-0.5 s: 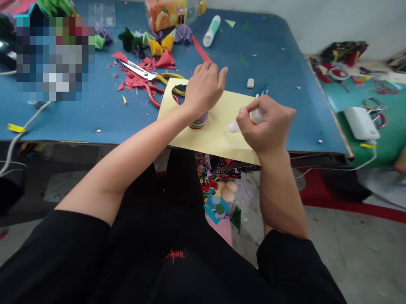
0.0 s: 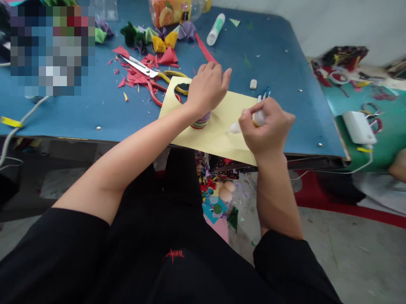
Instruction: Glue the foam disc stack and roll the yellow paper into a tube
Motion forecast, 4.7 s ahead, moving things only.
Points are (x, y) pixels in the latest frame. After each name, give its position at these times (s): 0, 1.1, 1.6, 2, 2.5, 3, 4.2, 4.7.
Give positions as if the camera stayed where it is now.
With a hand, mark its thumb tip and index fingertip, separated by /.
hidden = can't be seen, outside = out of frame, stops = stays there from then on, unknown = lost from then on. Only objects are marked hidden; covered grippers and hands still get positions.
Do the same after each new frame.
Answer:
white glue bottle with yellow label: (250, 122) hidden (259, 132) (237, 123) (225, 129) (226, 136) (230, 101) (220, 108)
left hand: (245, 65)/(239, 63) (242, 68)/(242, 63) (238, 68)/(236, 75) (239, 67)/(231, 79) (239, 71)/(236, 77) (234, 70)/(232, 80) (232, 71)/(233, 79) (238, 67)/(227, 84)

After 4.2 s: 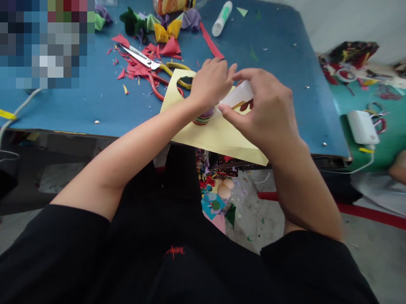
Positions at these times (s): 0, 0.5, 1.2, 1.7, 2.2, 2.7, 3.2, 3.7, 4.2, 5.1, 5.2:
white glue bottle with yellow label: (236, 96) (226, 103) (220, 108) (230, 102) (224, 108) (232, 96) (227, 104) (244, 92) (268, 86) (245, 108) (238, 116)
yellow paper sheet with a hole: (216, 122) (216, 122) (216, 122) (216, 122) (216, 122) (216, 122) (216, 122) (216, 122) (220, 121) (211, 134) (211, 134)
stack of colored foam discs: (204, 116) (200, 117) (198, 119) (203, 116) (199, 116) (202, 116) (200, 116) (205, 105) stops
left hand: (239, 64)/(239, 73) (246, 60)/(232, 79) (235, 63)/(229, 81) (235, 63)/(230, 82) (230, 60)/(225, 81) (230, 64)/(224, 80) (229, 62)/(221, 79) (261, 58)/(260, 79) (247, 155)/(254, 153) (113, 48)/(164, 68) (113, 11)/(169, 39)
right hand: (224, 105)/(226, 80) (214, 112)/(214, 87) (211, 115)/(208, 93) (221, 110)/(217, 86) (211, 116)/(212, 94) (218, 105)/(223, 90) (212, 113)/(218, 95) (230, 98)/(238, 80) (243, 94)/(256, 76) (243, 103)/(241, 96) (233, 111)/(232, 102)

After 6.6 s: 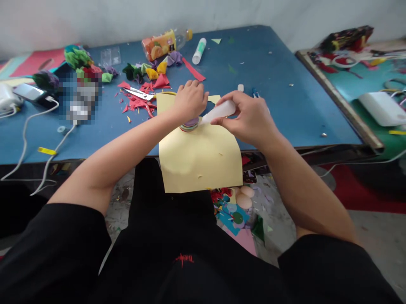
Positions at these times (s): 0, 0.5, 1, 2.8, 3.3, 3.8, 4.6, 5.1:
white glue bottle with yellow label: (219, 112) (219, 118) (220, 120) (207, 109) (202, 114) (199, 116) (217, 106) (216, 104)
left hand: (206, 91)/(204, 94) (205, 91)/(208, 95) (204, 92)/(205, 97) (205, 104)/(206, 98) (202, 106)/(202, 98) (201, 97)/(198, 96) unknown
right hand: (210, 119)/(216, 106) (209, 122)/(216, 112) (208, 121)/(217, 113) (197, 120)/(197, 103) (194, 125)/(193, 108) (191, 128)/(190, 113) (203, 117)/(210, 99) (203, 115)/(209, 99)

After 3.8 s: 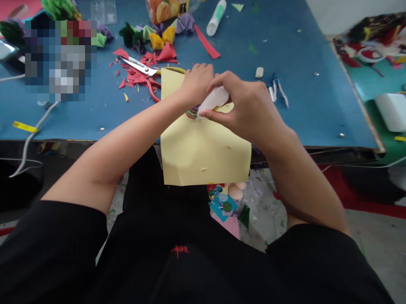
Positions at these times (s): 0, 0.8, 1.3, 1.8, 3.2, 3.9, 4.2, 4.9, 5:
white glue bottle with yellow label: (214, 101) (237, 88) (235, 86) (229, 85) (217, 97) (230, 110) (229, 111) (226, 113) (223, 114)
yellow paper sheet with a hole: (205, 131) (205, 131) (205, 131) (205, 131) (174, 129) stops
right hand: (202, 115)/(203, 95) (219, 101)/(230, 79) (218, 100)/(228, 79) (216, 100)/(219, 77) (203, 113)/(206, 89) (220, 115)/(233, 101) (219, 116)/(230, 104) (214, 118)/(225, 105) (211, 118)/(222, 104)

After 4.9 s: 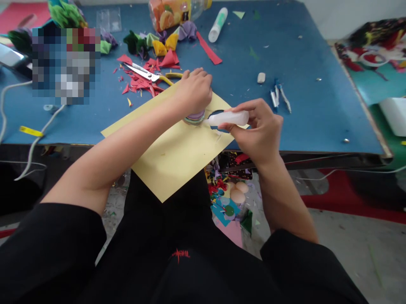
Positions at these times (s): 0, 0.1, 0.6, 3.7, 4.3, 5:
white glue bottle with yellow label: (228, 119) (225, 120) (210, 108) (218, 100) (221, 98) (228, 104)
yellow paper sheet with a hole: (175, 136) (175, 136) (175, 136) (175, 136) (175, 136) (168, 128)
left hand: (207, 85)/(211, 85) (207, 86)/(212, 87) (208, 89)/(209, 85) (213, 97)/(207, 71) (203, 81)/(205, 76) (208, 152)/(215, 134)
right hand: (216, 124)/(227, 112) (213, 124)/(224, 110) (197, 120)/(197, 94) (202, 113)/(206, 88) (209, 110)/(208, 88) (217, 112)/(219, 91)

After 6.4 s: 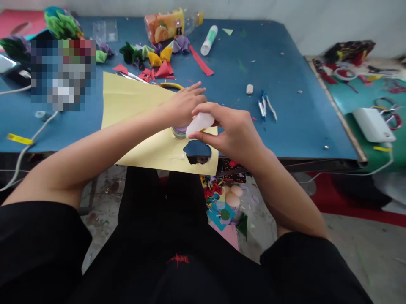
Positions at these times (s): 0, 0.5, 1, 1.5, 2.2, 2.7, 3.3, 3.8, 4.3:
white glue bottle with yellow label: (200, 124) (201, 121) (196, 121) (195, 121) (204, 143) (209, 144) (207, 148) (214, 141) (202, 144)
left hand: (201, 116)/(207, 104) (201, 110)/(205, 100) (203, 113)/(205, 98) (202, 112)/(204, 93) (193, 103)/(203, 94) (197, 104)/(204, 93) (193, 104)/(204, 94) stops
right hand: (192, 133)/(189, 113) (192, 131)/(187, 112) (186, 130)/(182, 106) (186, 132)/(183, 109) (196, 150)/(197, 141) (203, 151)/(211, 146) (201, 150)/(212, 146) (206, 144)/(217, 141) (195, 152)/(208, 146)

